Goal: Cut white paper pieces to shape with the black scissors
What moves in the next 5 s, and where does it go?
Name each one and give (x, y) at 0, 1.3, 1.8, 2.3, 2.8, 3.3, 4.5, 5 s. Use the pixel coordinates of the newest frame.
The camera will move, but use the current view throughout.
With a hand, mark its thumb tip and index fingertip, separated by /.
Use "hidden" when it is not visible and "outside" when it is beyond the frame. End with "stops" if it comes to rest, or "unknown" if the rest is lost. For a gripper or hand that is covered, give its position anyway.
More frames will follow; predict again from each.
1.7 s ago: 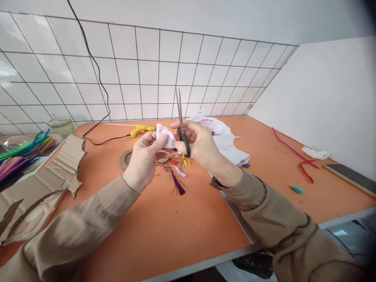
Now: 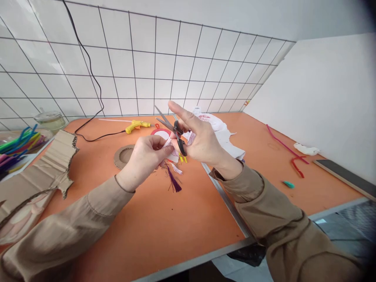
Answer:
black-handled scissors: (175, 132) (180, 124) (179, 130) (182, 140) (180, 142) (177, 141) (178, 144) (178, 146)
small white paper piece with pink markings: (169, 143) (172, 147) (169, 144) (164, 141) (162, 144) (160, 145) (161, 149) (161, 150)
left hand: (178, 146)/(169, 154) (176, 138)/(172, 142) (173, 135)/(170, 142) (167, 131)/(163, 138) (165, 133)/(159, 142) (164, 133)/(159, 140) (164, 137)/(161, 144) (165, 138)/(161, 145)
right hand: (172, 141)/(165, 105) (173, 141)/(166, 115) (168, 149)/(162, 134) (178, 156)/(174, 153) (181, 157)/(176, 155) (178, 156)/(186, 156) (174, 159)/(170, 155) (177, 161)/(175, 157)

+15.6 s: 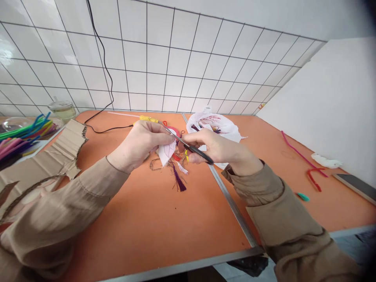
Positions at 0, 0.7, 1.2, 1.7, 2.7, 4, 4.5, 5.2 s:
black-handled scissors: (187, 145) (188, 143) (189, 143) (181, 148) (179, 153) (180, 154) (178, 152) (183, 129)
small white paper piece with pink markings: (166, 150) (167, 150) (166, 148) (163, 154) (159, 161) (160, 161) (158, 160) (163, 148)
left hand: (174, 140)/(173, 143) (176, 138)/(173, 143) (176, 135)/(174, 141) (171, 143)/(165, 151) (168, 148)/(164, 154) (171, 151)/(167, 155) (167, 148)/(165, 152) (165, 138)/(161, 145)
right hand: (182, 163)/(189, 156) (185, 160)/(187, 155) (190, 157)/(178, 154) (192, 159)/(172, 163) (180, 170)/(174, 165) (179, 169)/(179, 165) (182, 168)/(180, 163) (175, 140)/(177, 138)

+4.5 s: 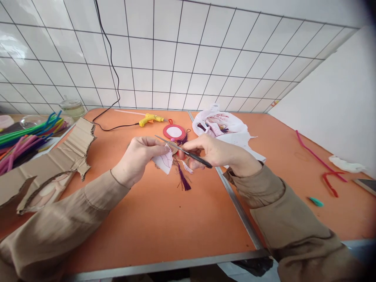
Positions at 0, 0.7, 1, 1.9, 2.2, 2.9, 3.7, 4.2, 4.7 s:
black-handled scissors: (184, 152) (190, 129) (184, 131) (190, 129) (187, 133) (177, 145) (175, 152) (181, 172) (183, 179)
small white paper piece with pink markings: (164, 160) (169, 148) (170, 148) (169, 137) (174, 146) (172, 161) (160, 164) (159, 164) (163, 169)
left hand: (173, 148)/(171, 152) (171, 139)/(167, 145) (173, 138)/(168, 145) (165, 140)/(167, 139) (163, 149)/(172, 151) (179, 164)/(176, 161) (170, 166)/(169, 164) (169, 165)/(165, 166) (173, 172)/(168, 174)
right hand: (187, 168)/(186, 163) (181, 140)/(183, 137) (171, 151)/(173, 134) (182, 129)/(182, 134) (174, 145)/(174, 138) (176, 164)/(166, 151) (166, 172)/(164, 154) (183, 187)/(166, 173) (180, 196)/(184, 190)

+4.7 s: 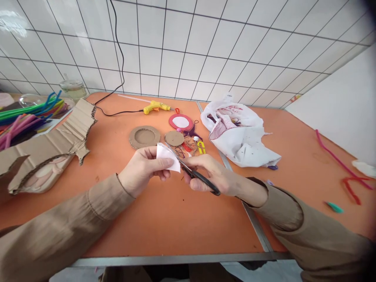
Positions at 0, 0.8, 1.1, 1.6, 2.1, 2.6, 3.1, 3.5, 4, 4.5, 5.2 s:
black-handled scissors: (190, 170) (189, 170) (190, 168) (188, 170) (191, 154) (195, 153) (193, 152) (193, 154) (192, 163) (191, 171) (189, 170)
small white paper piece with pink markings: (168, 157) (167, 159) (167, 158) (166, 157) (170, 158) (176, 163) (177, 166) (177, 165) (173, 166) (171, 168) (170, 169)
left hand: (179, 162)/(173, 164) (177, 163)/(172, 165) (175, 162)/(173, 164) (174, 161)/(172, 165) (179, 160)/(176, 159) (180, 159)/(178, 162) (183, 161)/(177, 167) (183, 159)/(178, 165) (176, 154)/(169, 166) (176, 156)/(170, 166) (176, 158)/(167, 167)
right hand: (186, 189)/(190, 182) (189, 189)/(183, 180) (191, 185)/(182, 178) (187, 186)/(183, 179) (178, 169)/(177, 157) (184, 168)/(181, 155) (181, 169)/(180, 153) (179, 171)/(179, 156) (193, 177)/(178, 176) (187, 188)/(176, 180) (182, 190)/(181, 182)

